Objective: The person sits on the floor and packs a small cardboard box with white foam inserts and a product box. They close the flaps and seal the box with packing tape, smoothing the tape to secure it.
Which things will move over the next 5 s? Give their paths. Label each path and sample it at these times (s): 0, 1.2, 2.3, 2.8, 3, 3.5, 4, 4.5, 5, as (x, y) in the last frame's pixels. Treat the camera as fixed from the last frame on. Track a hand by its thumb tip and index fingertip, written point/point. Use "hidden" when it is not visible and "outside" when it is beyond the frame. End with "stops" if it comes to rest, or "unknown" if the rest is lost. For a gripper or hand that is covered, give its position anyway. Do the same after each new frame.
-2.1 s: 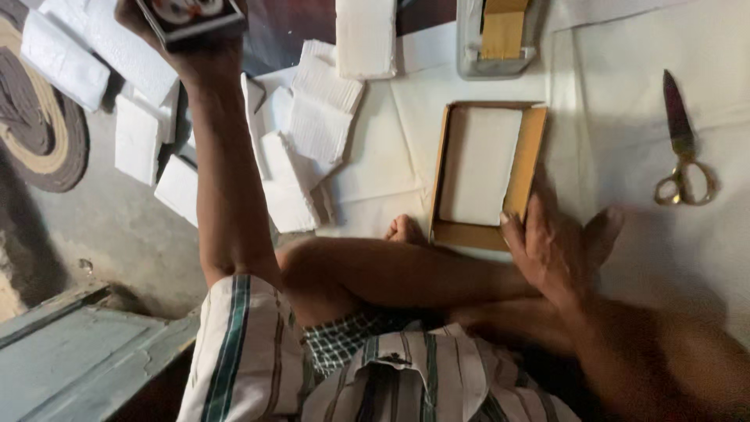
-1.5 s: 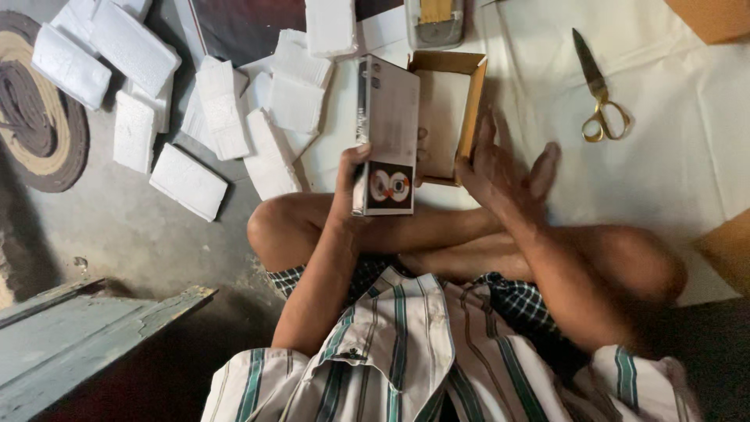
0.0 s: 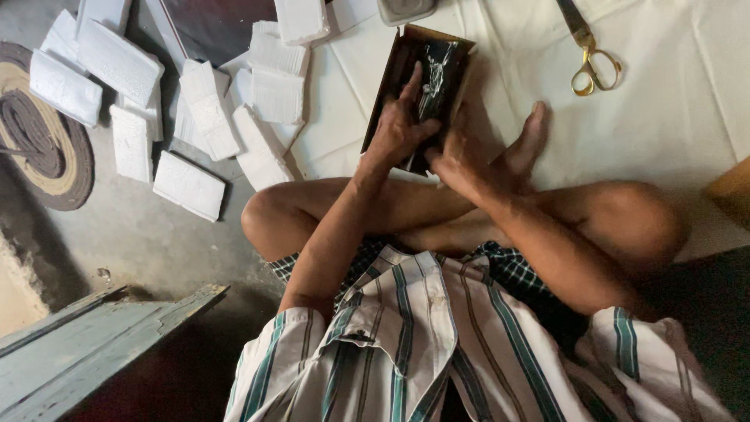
small brown cardboard box: (420, 103) (403, 66) (405, 64) (405, 60) (409, 70) (413, 55) (413, 50) (423, 56) (428, 66)
black printed product box: (424, 94) (405, 64) (405, 64) (401, 55) (401, 55) hidden hidden hidden hidden
left hand: (433, 127)/(417, 61) (424, 95)/(443, 61) (402, 80)/(396, 70) (399, 94)/(389, 78) (405, 87)/(381, 67) (409, 74)/(394, 30) (416, 92)/(394, 34) (373, 56)/(353, 38) (426, 92)/(397, 36)
right hand: (430, 151)/(454, 114) (465, 72)/(471, 72) (438, 85)/(440, 68) (445, 85)/(454, 61) (444, 78)/(465, 39) (441, 65)/(473, 19) (425, 86)/(462, 8) (471, 34)/(485, 24) (465, 38)/(485, 17)

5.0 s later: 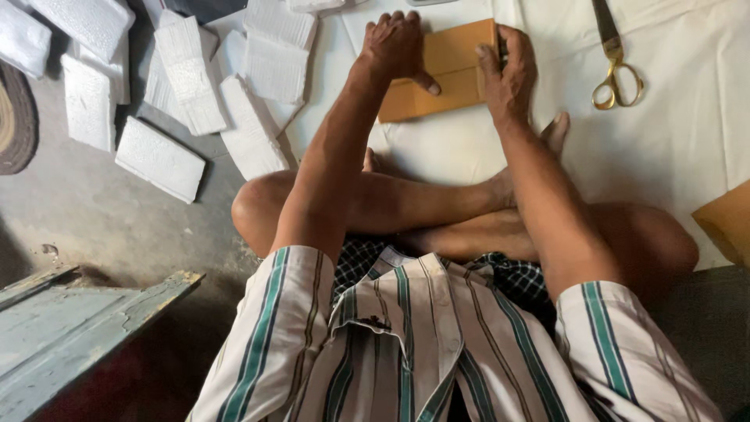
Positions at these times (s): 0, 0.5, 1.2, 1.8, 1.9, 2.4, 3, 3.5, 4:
small brown cardboard box: (438, 70) (462, 94) (429, 124) (427, 104) (434, 101) (433, 90) (431, 91) (427, 96) (425, 97)
brown packing tape: hidden hidden outside outside outside outside outside outside (420, 7)
left hand: (433, 95)/(410, 37) (459, 110)/(427, 93) (426, 95)/(406, 80) (437, 89)/(421, 21) (437, 84)/(421, 20) (424, 62)/(400, 32) (428, 62)/(404, 38) (424, 68)/(400, 42) (425, 70)/(402, 44)
right hand: (479, 47)/(500, 30) (472, 85)/(494, 54) (444, 100)/(465, 60) outside outside outside (434, 17)/(462, 4) (436, 18)/(467, 4) (434, 22)/(463, 11)

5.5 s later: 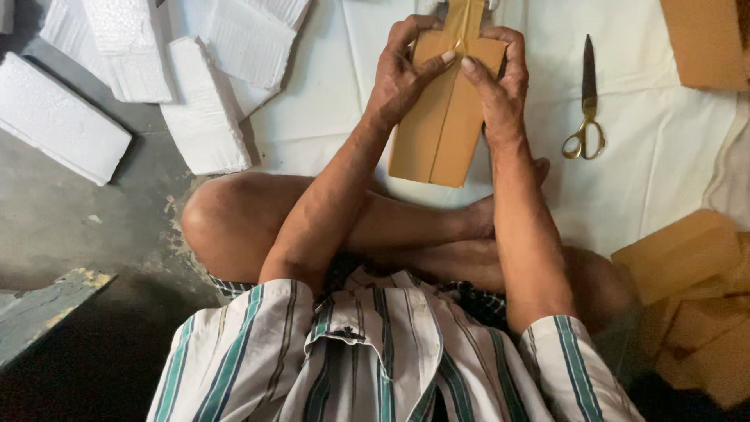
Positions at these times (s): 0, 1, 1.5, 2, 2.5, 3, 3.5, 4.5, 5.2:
small brown cardboard box: (445, 108) (446, 115) (443, 102) (441, 112) (445, 108) (446, 108) (448, 120) (457, 108) (431, 152)
brown packing tape: (464, 23) (467, 22) (462, 5) (461, 15) (463, 15) (454, 6) (457, 7) (469, 11) (444, 54)
left hand: (453, 57)/(440, 29) outside/(458, 28) (423, 59)/(424, 42) (456, 112)/(418, 66) (460, 112)/(420, 70) (459, 113)/(420, 69) (355, 3)/(437, 29) (435, 143)/(432, 96) (411, 58)/(426, 46)
right hand: (465, 63)/(486, 33) (448, 85)/(485, 50) (437, 101)/(491, 56) (472, 65)/(475, 84) (443, 54)/(460, 74) (508, 84)/(476, 61) (450, 132)/(463, 83) (522, 104)/(476, 107) (463, 134)/(450, 106)

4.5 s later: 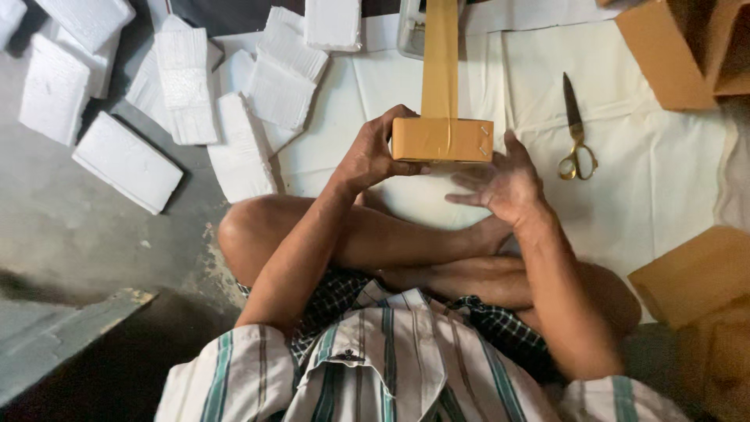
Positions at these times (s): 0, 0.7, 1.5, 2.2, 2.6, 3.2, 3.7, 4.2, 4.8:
small brown cardboard box: (442, 141) (429, 180) (421, 173) (425, 168) (427, 170) (429, 167) (431, 168) (427, 177) (427, 174)
brown packing tape: (441, 59) (431, 92) (426, 103) (424, 123) (426, 125) (426, 131) (430, 136) (430, 136) (427, 130)
left hand: (425, 173)/(418, 132) (403, 99)/(416, 86) (403, 105)/(404, 117) (389, 100)/(404, 115) (400, 102)/(402, 118) (393, 104)/(407, 118) (390, 103)/(406, 117) (393, 98)/(404, 119) (389, 95)/(408, 106)
right hand: (504, 131)/(464, 136) (456, 161)/(444, 137) (450, 185)/(458, 137) (538, 176)/(469, 135) (537, 174)/(467, 139) (462, 161)/(464, 131) (464, 160)/(464, 129) (462, 169)/(459, 138) (462, 171)/(465, 140)

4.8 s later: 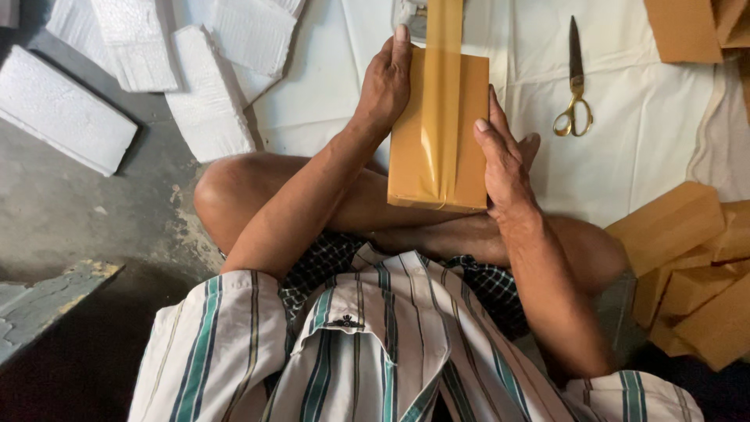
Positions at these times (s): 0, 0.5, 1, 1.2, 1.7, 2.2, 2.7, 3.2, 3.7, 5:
brown packing tape: (443, 76) (438, 74) (439, 77) (440, 76) (439, 80) (440, 80) (442, 66) (441, 63) (442, 62) (446, 42)
left hand: (402, 32)/(420, 49) (401, 30)/(421, 38) (402, 34)/(421, 52) (402, 35)/(422, 51) (404, 28)/(419, 54) (405, 31)/(424, 46) (408, 35)/(426, 49) (407, 35)/(421, 54) (409, 32)/(422, 54) (412, 41)/(419, 66)
right hand: (483, 125)/(485, 89) (494, 124)/(479, 98) (486, 131)/(495, 108) (487, 132)/(492, 106) (434, 202)/(492, 100) (420, 162)/(507, 70) (425, 75)/(521, 10) (425, 59)/(468, 39) (433, 184)/(500, 120) (484, 71)/(525, 63)

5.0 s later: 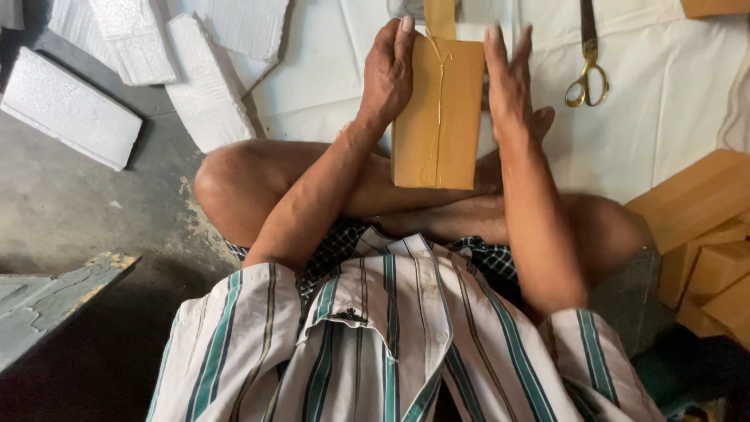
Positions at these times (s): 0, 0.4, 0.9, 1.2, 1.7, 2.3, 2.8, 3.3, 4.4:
small brown cardboard box: (438, 114) (441, 111) (441, 107) (446, 105) (445, 73) (430, 77) (430, 72) stops
brown packing tape: (441, 26) (441, 26) (441, 26) outside outside outside outside outside outside
left hand: (407, 16)/(417, 43) (410, 18)/(418, 43) (405, 14)/(417, 37) outside/(429, 21) outside (438, 87)/(415, 30) (439, 74)/(416, 25) (434, 69)/(409, 25) (414, 45)/(416, 19)
right hand: (487, 45)/(532, 32) (391, 214)/(429, 146) (435, 94)/(488, 48) (450, 94)/(448, 69) (442, 90)/(457, 51) (459, 90)/(464, 32) (426, 29)/(436, 25) outside/(443, 7) (442, 82)/(461, 30)

